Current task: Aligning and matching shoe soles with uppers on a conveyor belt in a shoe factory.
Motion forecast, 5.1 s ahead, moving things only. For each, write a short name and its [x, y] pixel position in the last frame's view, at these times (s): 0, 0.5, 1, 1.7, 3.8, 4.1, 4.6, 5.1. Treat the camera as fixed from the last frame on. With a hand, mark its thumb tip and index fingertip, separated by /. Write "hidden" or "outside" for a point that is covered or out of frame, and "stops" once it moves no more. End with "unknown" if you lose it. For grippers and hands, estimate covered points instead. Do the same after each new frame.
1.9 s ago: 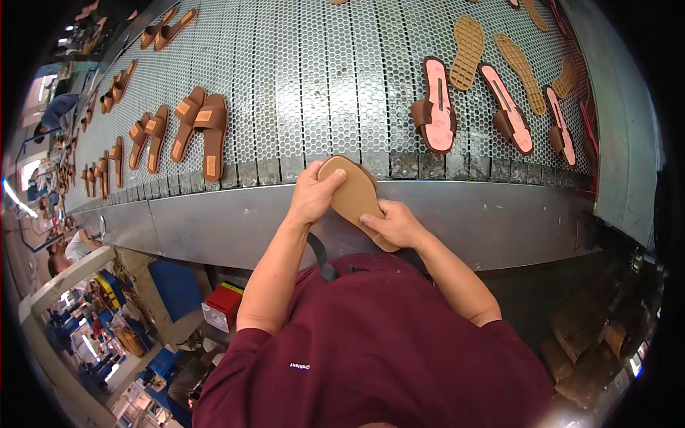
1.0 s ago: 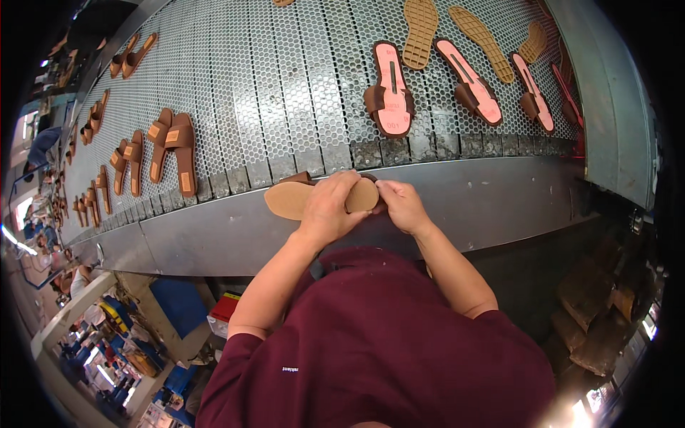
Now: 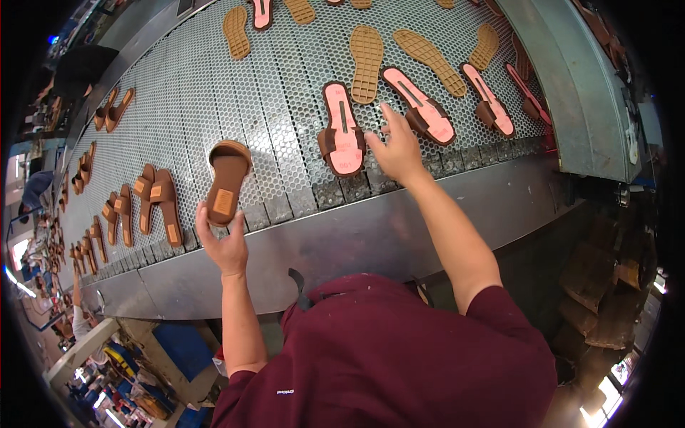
brown sandal upper with pink underside: [342, 131] [345, 124] [297, 159] [322, 201] [353, 198] [357, 195] [359, 188] [261, 170]
tan rubber sole: [365, 62] [366, 53] [403, 79] [361, 214] [374, 213] [380, 209] [390, 203] hidden
left hand: [241, 215]/[205, 206] [353, 171]/[356, 174] [252, 186]/[247, 171] [315, 188]/[320, 181] [406, 227]/[401, 192] [408, 227]/[403, 190] [411, 217]/[410, 187] [301, 200]/[272, 195]
right hand: [369, 136]/[383, 104] [344, 94]/[365, 83] [399, 105]/[383, 80] [369, 230]/[361, 225] [421, 196]/[406, 204] [427, 193]/[409, 203] [417, 204]/[411, 198] [450, 108]/[460, 84]

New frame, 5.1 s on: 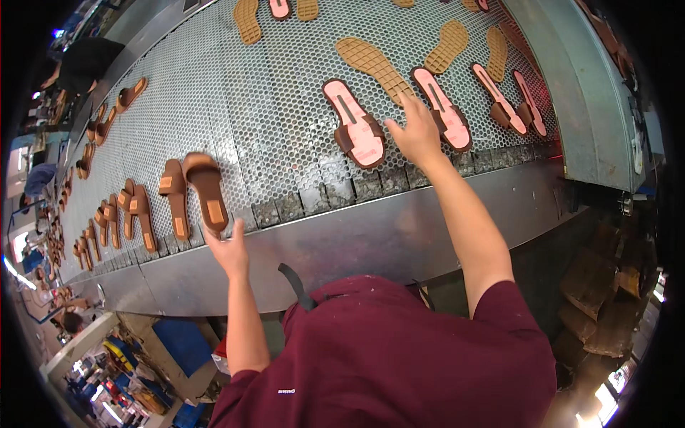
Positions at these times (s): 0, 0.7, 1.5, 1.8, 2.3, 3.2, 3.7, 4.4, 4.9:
brown sandal upper with pink underside: [354, 124] [342, 120] [332, 188] [341, 180] [374, 191] [332, 224] [324, 222] [313, 166] [287, 148]
tan rubber sole: [376, 68] [402, 81] [360, 221] [362, 220] [369, 219] [350, 241] [340, 239] hidden hidden
left hand: [238, 220]/[216, 215] [320, 165]/[322, 158] [340, 197]/[338, 182] [348, 197]/[343, 184] [352, 194]/[353, 189] [396, 245]/[383, 207] [387, 247]/[375, 210] [343, 186]/[303, 169] [300, 199]/[310, 206]
right hand: [389, 120]/[401, 93] [405, 100]/[397, 81] [366, 233]/[361, 229] [367, 232]/[361, 229] [373, 231]/[368, 229] [416, 208]/[413, 202] [405, 215]/[391, 226] [461, 184]/[473, 151] [439, 73]/[440, 52]

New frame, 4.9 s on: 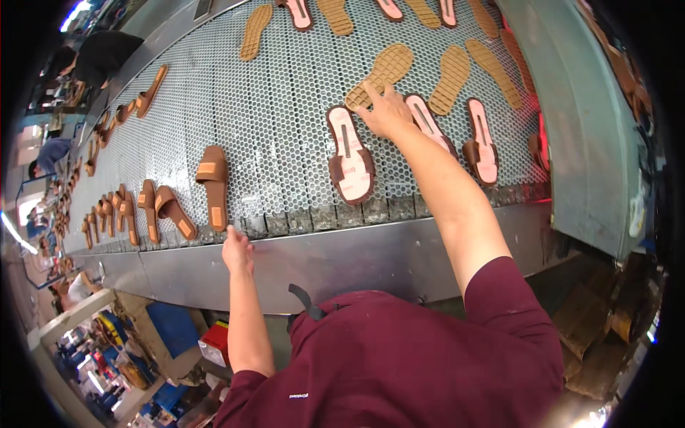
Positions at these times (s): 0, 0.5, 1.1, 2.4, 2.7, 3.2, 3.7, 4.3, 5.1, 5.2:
brown sandal upper with pink underside: [350, 155] [342, 147] [336, 231] [374, 216] [374, 219] [354, 228] [360, 226] [365, 221] [295, 120] [295, 120]
tan rubber sole: [381, 75] [379, 71] [375, 220] [367, 241] [371, 244] [368, 247] [376, 244] [384, 241] hidden hidden
brown sandal upper with pink underside: [429, 122] [429, 122] [429, 122] [429, 122] [429, 122] [429, 122] [429, 122] [429, 122] [429, 122] [429, 141]
left hand: [229, 227]/[239, 233] [345, 182]/[348, 179] [311, 206]/[319, 199] [350, 217]/[347, 205] [346, 217]/[344, 208] [415, 258]/[412, 224] [414, 253]/[409, 220] [420, 251]/[416, 220] [443, 202]/[437, 201] [444, 180]/[445, 183]
right hand: [362, 108]/[370, 83] [369, 81]/[381, 71] [383, 231]/[374, 223] [372, 249]/[369, 247] [377, 255]/[377, 250] [405, 239]/[403, 229] [423, 223]/[410, 233] [421, 233]/[412, 231] [422, 88]/[442, 81] [425, 91]/[443, 80]

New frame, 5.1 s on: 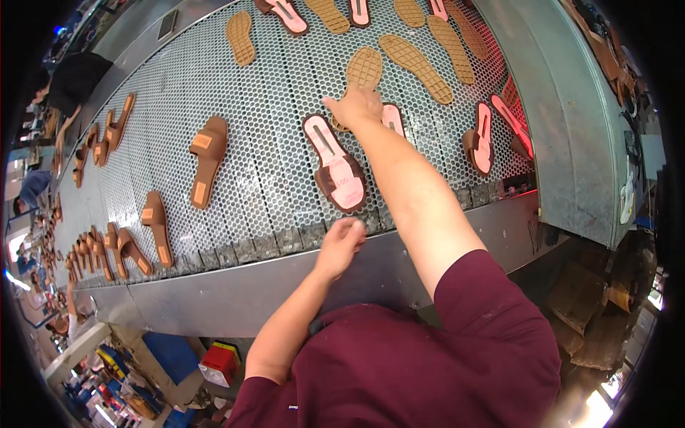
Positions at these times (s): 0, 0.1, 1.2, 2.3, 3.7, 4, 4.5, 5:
brown sandal upper with pink underside: [335, 164] [329, 164] [309, 239] [357, 226] [340, 247] [343, 248] [352, 252] [357, 243]
tan rubber sole: [361, 79] [355, 79] [351, 255] [356, 255] [359, 267] [363, 268] [376, 269] hidden
left hand: [359, 224]/[358, 221] [359, 200]/[365, 202] [305, 226]/[312, 222] [341, 232]/[338, 226] [404, 270]/[398, 242] [404, 273]/[400, 242] [415, 276]/[404, 243] [399, 263]/[397, 239]
right hand: [329, 102]/[356, 88] [336, 103]/[359, 87] [355, 262]/[348, 258] [362, 261]/[357, 258] [410, 240]/[398, 250] [414, 242]/[404, 254] [421, 245]/[413, 257] [423, 240]/[422, 213]

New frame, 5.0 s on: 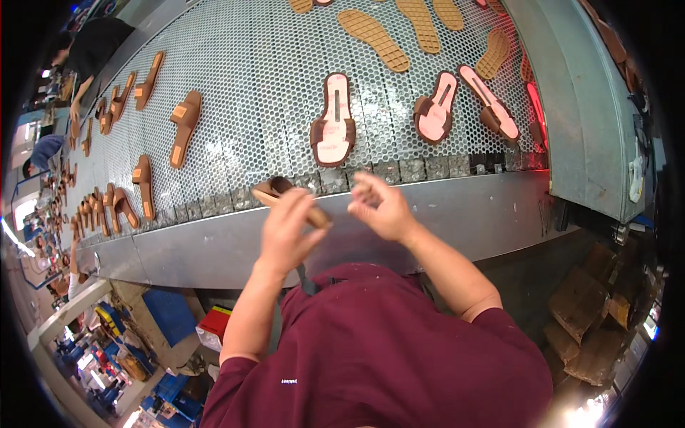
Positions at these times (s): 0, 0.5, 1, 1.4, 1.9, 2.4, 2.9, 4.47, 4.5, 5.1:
brown sandal upper with pink underside: [287, 201] [242, 121] stops
brown sandal upper with pink underside: [334, 121] [334, 121] [300, 139] [344, 203] [337, 171] [370, 175] [358, 181] [368, 196] [368, 196] [374, 196]
tan rubber sole: [374, 40] [370, 33] [393, 66] [385, 194] [360, 211] [366, 210] [360, 210] [383, 212] [384, 212] [393, 211]
left hand: [323, 225]/[313, 197] [312, 191]/[314, 187] [251, 143]/[258, 135] [329, 175]/[329, 172] [348, 189]/[342, 173] [353, 184]/[354, 179] [328, 189]/[328, 181] [423, 227]/[416, 189] [424, 227]/[416, 190] [426, 214]/[426, 188]
right hand: [352, 204]/[357, 178] [370, 62]/[385, 38] [401, 75]/[384, 62] [388, 202]/[380, 196] [366, 223]/[361, 218] [371, 222]/[366, 220] [400, 220]/[398, 214] [433, 197]/[420, 210] [433, 197]/[420, 210] [431, 206]/[426, 205]

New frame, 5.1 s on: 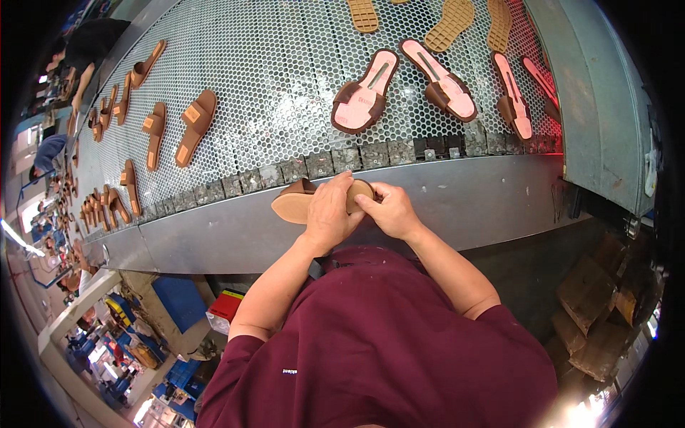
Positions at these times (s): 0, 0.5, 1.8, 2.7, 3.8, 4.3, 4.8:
brown sandal upper with pink underside: [300, 189] [304, 185] [235, 138] stops
brown sandal upper with pink underside: [364, 92] [364, 92] [329, 126] [372, 183] [404, 147] [405, 155] [394, 156]
tan rubber sole: [363, 14] [363, 14] [414, 60] [397, 68] [399, 182] [395, 182] [393, 177]
left hand: [359, 206]/[352, 179] [363, 203]/[357, 173] [289, 121]/[298, 113] [347, 161]/[352, 153] [382, 155]/[380, 149] [367, 160]/[372, 154] [438, 208]/[441, 173]
right hand: [358, 197]/[358, 197] [361, 195]/[362, 183] [422, 68]/[410, 48] [405, 76]/[399, 64] [404, 194]/[399, 192] [420, 199]/[419, 193] [438, 185]/[433, 166]

